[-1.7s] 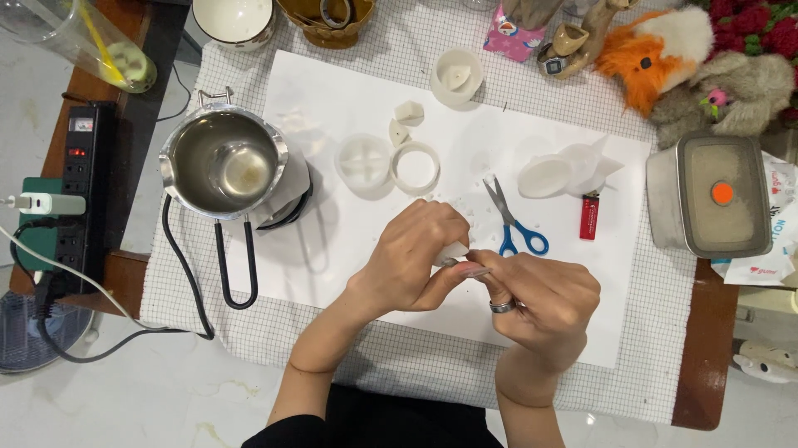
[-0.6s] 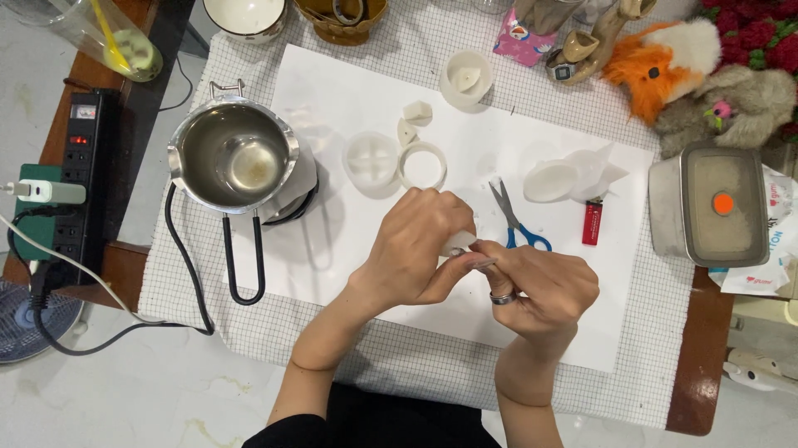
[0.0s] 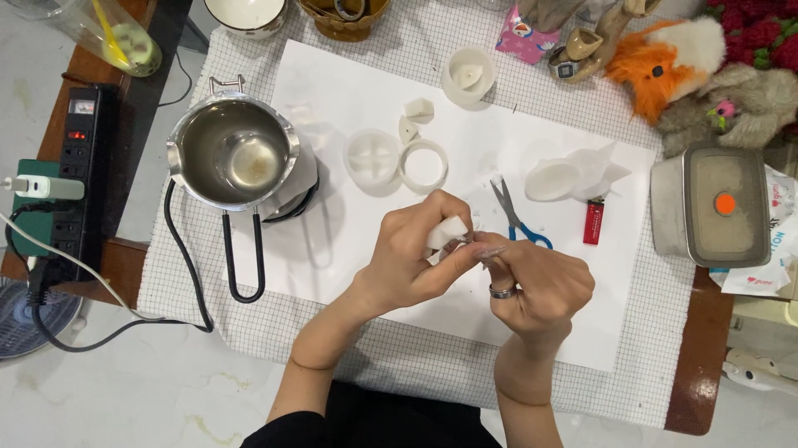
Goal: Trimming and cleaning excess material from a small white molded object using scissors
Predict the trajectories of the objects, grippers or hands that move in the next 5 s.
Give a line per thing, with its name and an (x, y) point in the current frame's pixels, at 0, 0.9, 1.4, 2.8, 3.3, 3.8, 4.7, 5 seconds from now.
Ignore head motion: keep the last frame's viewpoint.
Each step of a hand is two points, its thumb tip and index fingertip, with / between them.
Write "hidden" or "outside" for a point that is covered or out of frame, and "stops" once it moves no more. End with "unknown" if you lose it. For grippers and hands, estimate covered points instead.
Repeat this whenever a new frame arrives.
small white molded wax figure: (446, 234) (450, 237) (447, 236) (460, 234) (454, 232) (460, 222) (432, 211) (427, 211)
thin metal carving tool: (466, 240) (463, 242) (470, 240) hidden (478, 267) (466, 232) (484, 244) (496, 246)
left hand: (487, 244)/(467, 234) (477, 233)/(468, 225) (484, 244)/(465, 234) (476, 237)/(466, 224) (504, 277)/(459, 221) (489, 230)/(470, 215) (485, 254)/(453, 208) (493, 245)/(457, 218)
right hand: (482, 249)/(483, 257) (482, 246)/(481, 256) (490, 243)/(486, 259) (481, 241)/(479, 252) (508, 276)/(482, 269) (486, 242)/(487, 248) (497, 244)/(491, 249) (500, 248)/(494, 253)

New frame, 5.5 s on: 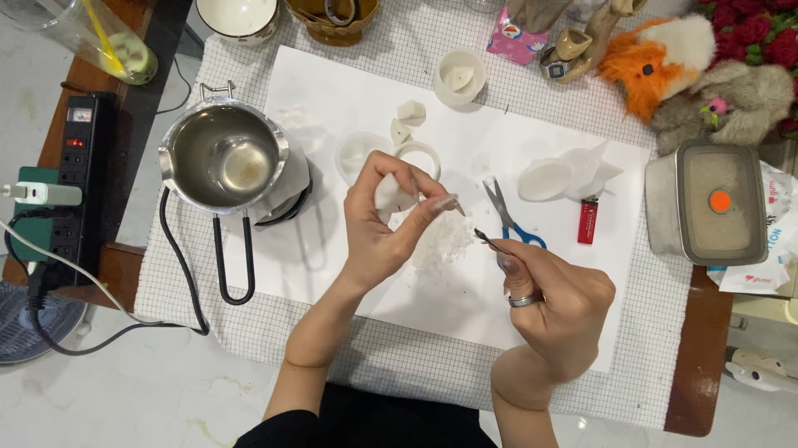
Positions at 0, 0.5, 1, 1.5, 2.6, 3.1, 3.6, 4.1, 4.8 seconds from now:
small white molded wax figure: (391, 194) (413, 221) (437, 224) (453, 241) (456, 224) (452, 233) (454, 244) (449, 250) (447, 250)
thin metal carving tool: (489, 241) (492, 245) (481, 245) (465, 247) (473, 232) (461, 245) (463, 250) (467, 254) (483, 267)
left hand: (448, 196)/(408, 196) (478, 235)/(434, 223) (489, 270)/(462, 232) (487, 251)/(462, 238) (488, 230)/(462, 212) (479, 249)/(467, 231) (482, 247)/(464, 240) (483, 247)/(461, 248) (485, 245)/(460, 249)
right hand: (515, 253)/(500, 243) (514, 253)/(497, 241) (497, 252)/(491, 239) (527, 263)/(484, 242) (516, 245)/(489, 237) (484, 259)/(483, 242) (518, 274)/(482, 248) (518, 269)/(482, 245) (525, 284)/(486, 247)

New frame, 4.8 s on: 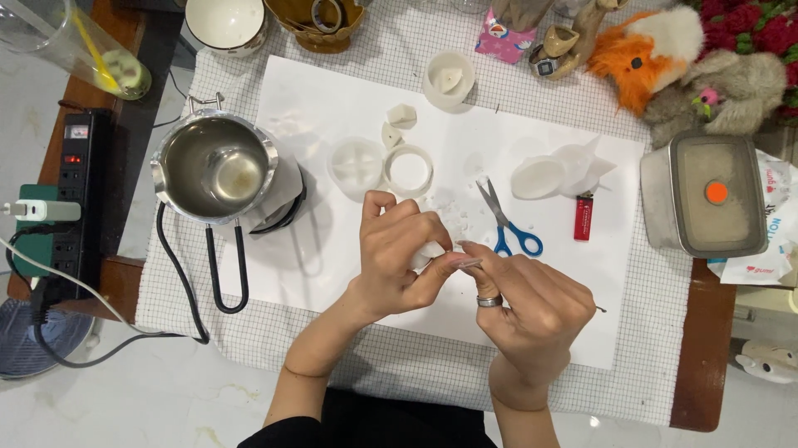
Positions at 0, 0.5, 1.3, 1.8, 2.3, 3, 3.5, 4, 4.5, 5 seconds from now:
small white molded wax figure: (430, 254) (430, 234) (434, 238) (424, 237) (408, 229) (423, 232) (423, 231) (409, 225) hidden hidden
thin metal carving tool: (469, 270) (477, 254) (470, 250) (448, 239) (436, 231) (441, 241) (440, 234) (458, 231) (508, 169) (553, 188)
left hand: (467, 249)/(444, 253) (420, 230)/(434, 219) (480, 270)/(468, 233) (466, 239)/(446, 233) (456, 236)/(445, 199) (460, 248)/(455, 213) (464, 233)/(453, 212) (460, 246)/(440, 212) unknown
right hand: (511, 285)/(470, 250) (496, 250)/(491, 242) (520, 264)/(482, 234) (508, 266)/(477, 257) (454, 236)/(461, 235) (461, 246)/(457, 238) (461, 242)/(467, 250) (465, 237)/(465, 224) (535, 212)/(515, 175) (557, 198)/(557, 187)

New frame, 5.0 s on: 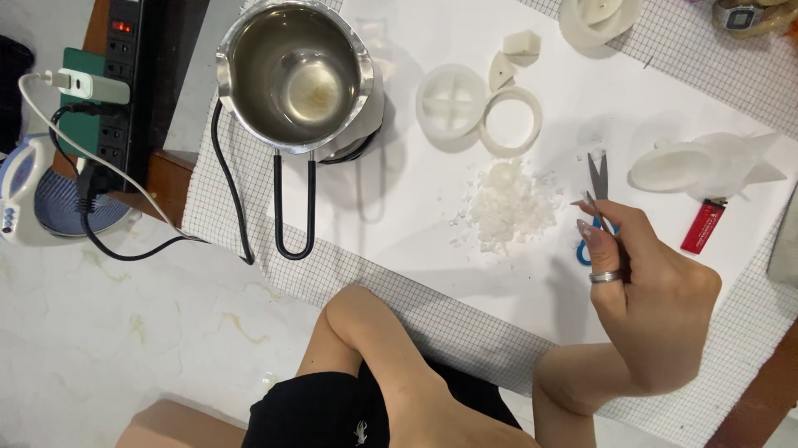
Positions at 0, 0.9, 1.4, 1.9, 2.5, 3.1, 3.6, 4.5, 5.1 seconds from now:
small white molded wax figure: hidden (460, 218) (465, 220) (472, 223) (475, 226) (460, 227) (468, 227) (472, 229) (491, 239)
thin metal carving tool: (595, 210) (505, 226) (491, 235) (494, 233) (497, 232) (486, 236) (481, 231) (495, 241) (506, 251)
left hand: outside (478, 239)/(485, 191) (505, 247)/(494, 218) (509, 243)/(498, 219) (495, 234)/(498, 221) (501, 246)/(481, 221) (491, 234)/(486, 224) (485, 250)/(492, 211) (509, 280)/(518, 220)
right hand: (598, 221)/(597, 210) (524, 237)/(508, 233) (503, 243)/(505, 245) (506, 239)/(506, 246) (504, 244)/(497, 244) (503, 244)/(499, 265) (501, 239)/(488, 247) (509, 247)/(500, 247) (510, 250)/(512, 247)

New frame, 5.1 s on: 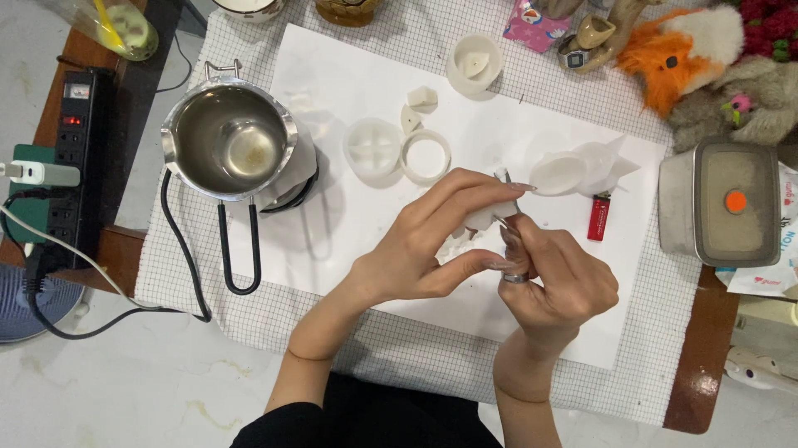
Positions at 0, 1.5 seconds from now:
small white molded wax figure: (489, 212) (471, 174)
left hand: (508, 254)/(517, 190) (457, 179)/(482, 145)
right hand: (509, 224)/(512, 222) (513, 246)/(556, 267)

